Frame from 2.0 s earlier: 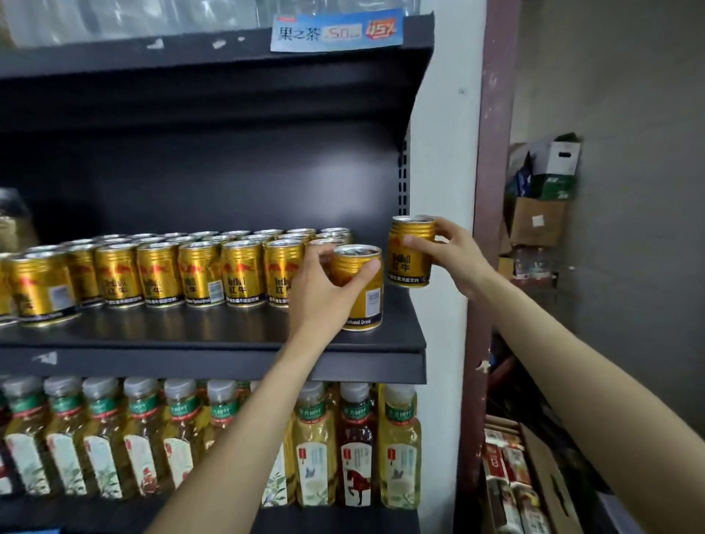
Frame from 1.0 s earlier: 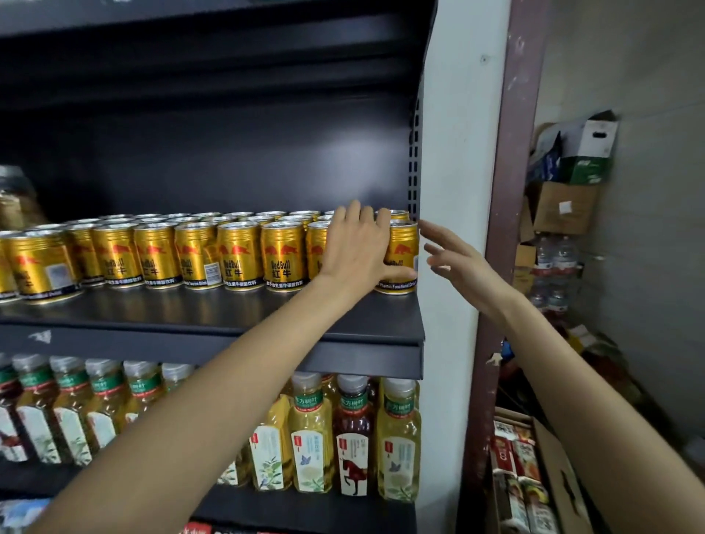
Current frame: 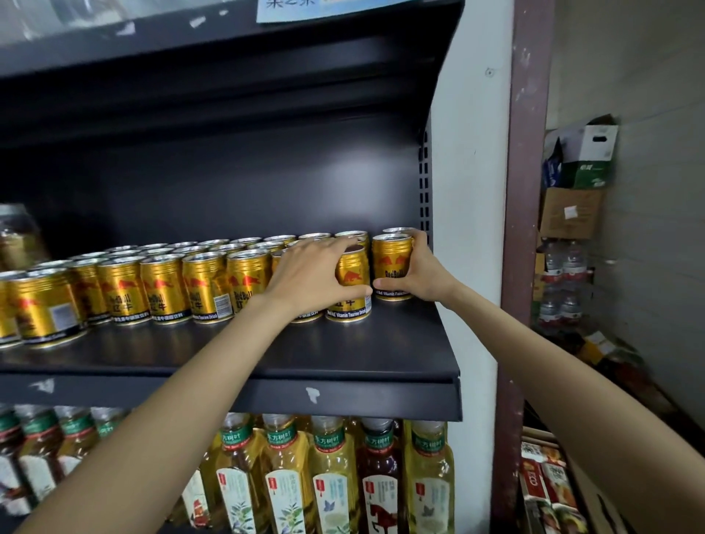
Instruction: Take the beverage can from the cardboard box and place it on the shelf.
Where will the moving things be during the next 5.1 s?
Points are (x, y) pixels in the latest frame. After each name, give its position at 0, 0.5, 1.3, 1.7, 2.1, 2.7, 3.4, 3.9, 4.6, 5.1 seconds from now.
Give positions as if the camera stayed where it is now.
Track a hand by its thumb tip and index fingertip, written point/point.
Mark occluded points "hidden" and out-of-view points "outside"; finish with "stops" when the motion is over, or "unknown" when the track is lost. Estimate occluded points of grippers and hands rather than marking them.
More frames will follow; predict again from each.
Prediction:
gold Red Bull can: hidden hidden hidden hidden outside outside outside outside (36, 324) (21, 324)
gold Red Bull can: hidden hidden hidden hidden outside outside outside outside (119, 317) (120, 312)
left hand: (376, 285)/(360, 230) (376, 285)/(359, 230) (309, 276)/(316, 260) (161, 453)/(186, 425) outside outside outside outside (81, 281)/(85, 262) (86, 320)/(65, 275)
right hand: (369, 287)/(395, 233) (378, 285)/(399, 233) (397, 278)/(398, 242) (249, 493)/(251, 475) outside outside outside outside/(83, 409) (100, 280)/(186, 266) (115, 316)/(181, 275)

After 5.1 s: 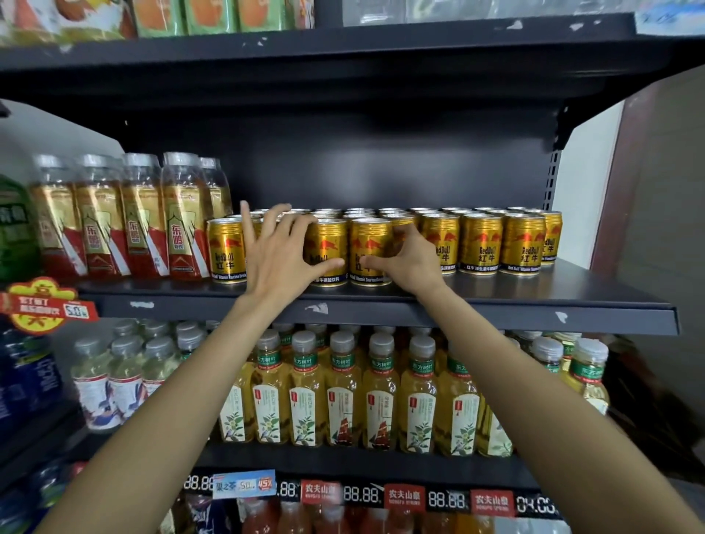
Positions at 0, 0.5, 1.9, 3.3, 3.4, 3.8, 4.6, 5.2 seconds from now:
gold Red Bull can: hidden hidden outside (392, 302) (402, 270) (417, 257) (406, 253) (406, 250)
gold Red Bull can: hidden hidden outside (474, 302) (474, 271) (476, 259) (453, 253) (454, 253)
left hand: (344, 257)/(307, 220) (333, 255)/(309, 210) outside (428, 273)/(370, 248) (441, 240)/(381, 221) (453, 227)/(395, 217) (414, 268)/(384, 226) (375, 260)/(357, 218)
right hand: (358, 257)/(395, 229) (347, 257)/(383, 226) outside (461, 275)/(476, 249) (463, 243)/(488, 224) (454, 234)/(496, 223) (441, 260)/(478, 223) (451, 267)/(487, 221)

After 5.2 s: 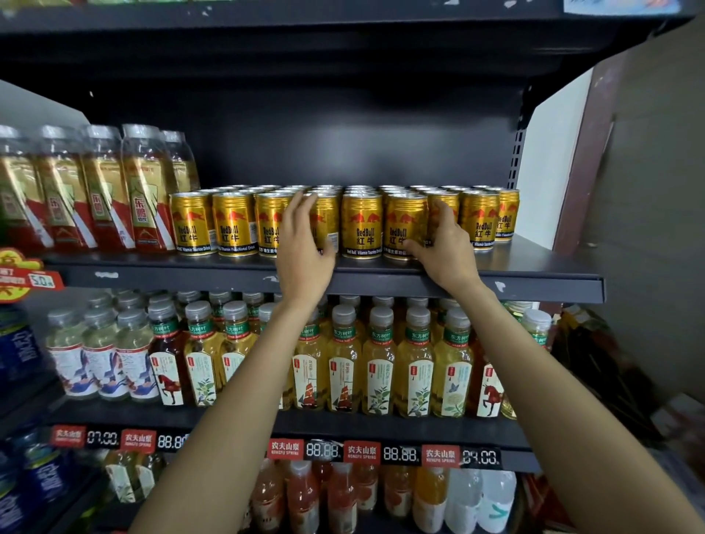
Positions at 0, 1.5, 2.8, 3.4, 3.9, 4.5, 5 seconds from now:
gold Red Bull can: outside outside (331, 530) (457, 241) (471, 230) (462, 228) (454, 226)
gold Red Bull can: hidden outside outside (525, 254) (520, 230) (509, 228) (502, 226)
left hand: (331, 233)/(313, 192) outside (335, 503)/(319, 478) (474, 211)/(431, 199) (480, 200)/(441, 189) (475, 237)/(457, 187) (460, 238)/(446, 185)
right hand: (403, 240)/(438, 196) outside (423, 533)/(425, 499) (530, 221)/(517, 214) (522, 203)/(516, 192) (501, 227)/(519, 200) (493, 229)/(509, 199)

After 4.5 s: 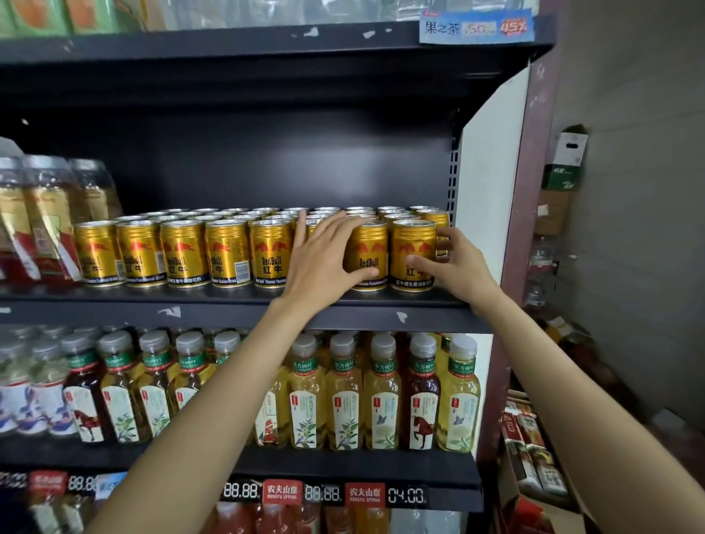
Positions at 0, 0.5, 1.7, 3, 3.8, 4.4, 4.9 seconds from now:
gold Red Bull can: (413, 255) (408, 253) hidden hidden hidden (427, 244) (427, 244)
gold Red Bull can: outside outside outside outside outside (412, 313) (456, 268)
gold Red Bull can: outside outside outside outside outside (517, 324) (489, 240)
left hand: (381, 265)/(363, 213) (368, 266)/(353, 211) outside outside outside (423, 292)/(391, 262) (481, 252)/(425, 224)
right hand: (407, 254)/(432, 224) (401, 255)/(424, 223) outside outside outside (524, 288)/(506, 266) (493, 216)/(495, 203)

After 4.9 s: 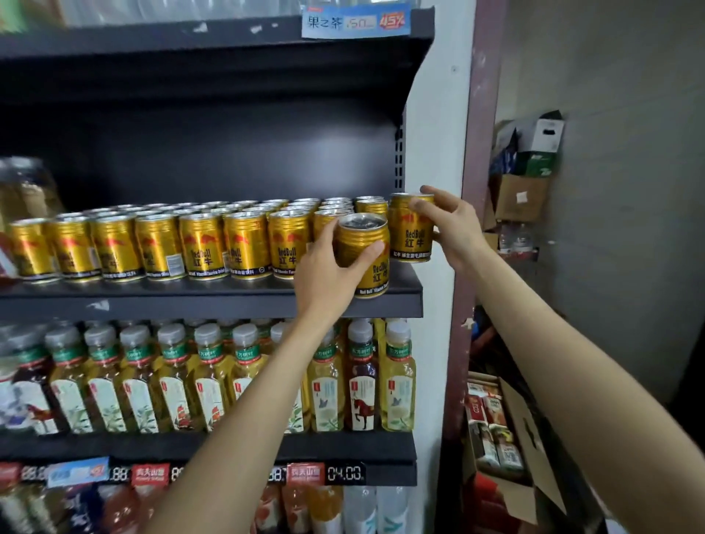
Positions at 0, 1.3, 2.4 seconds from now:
gold Red Bull can: (362, 255) (381, 240) (379, 241)
left hand: (384, 239)/(341, 214) (376, 253)/(367, 200) (344, 268)/(339, 198)
right hand: (410, 204)/(419, 192) (383, 252)/(391, 219) (382, 262)/(398, 212)

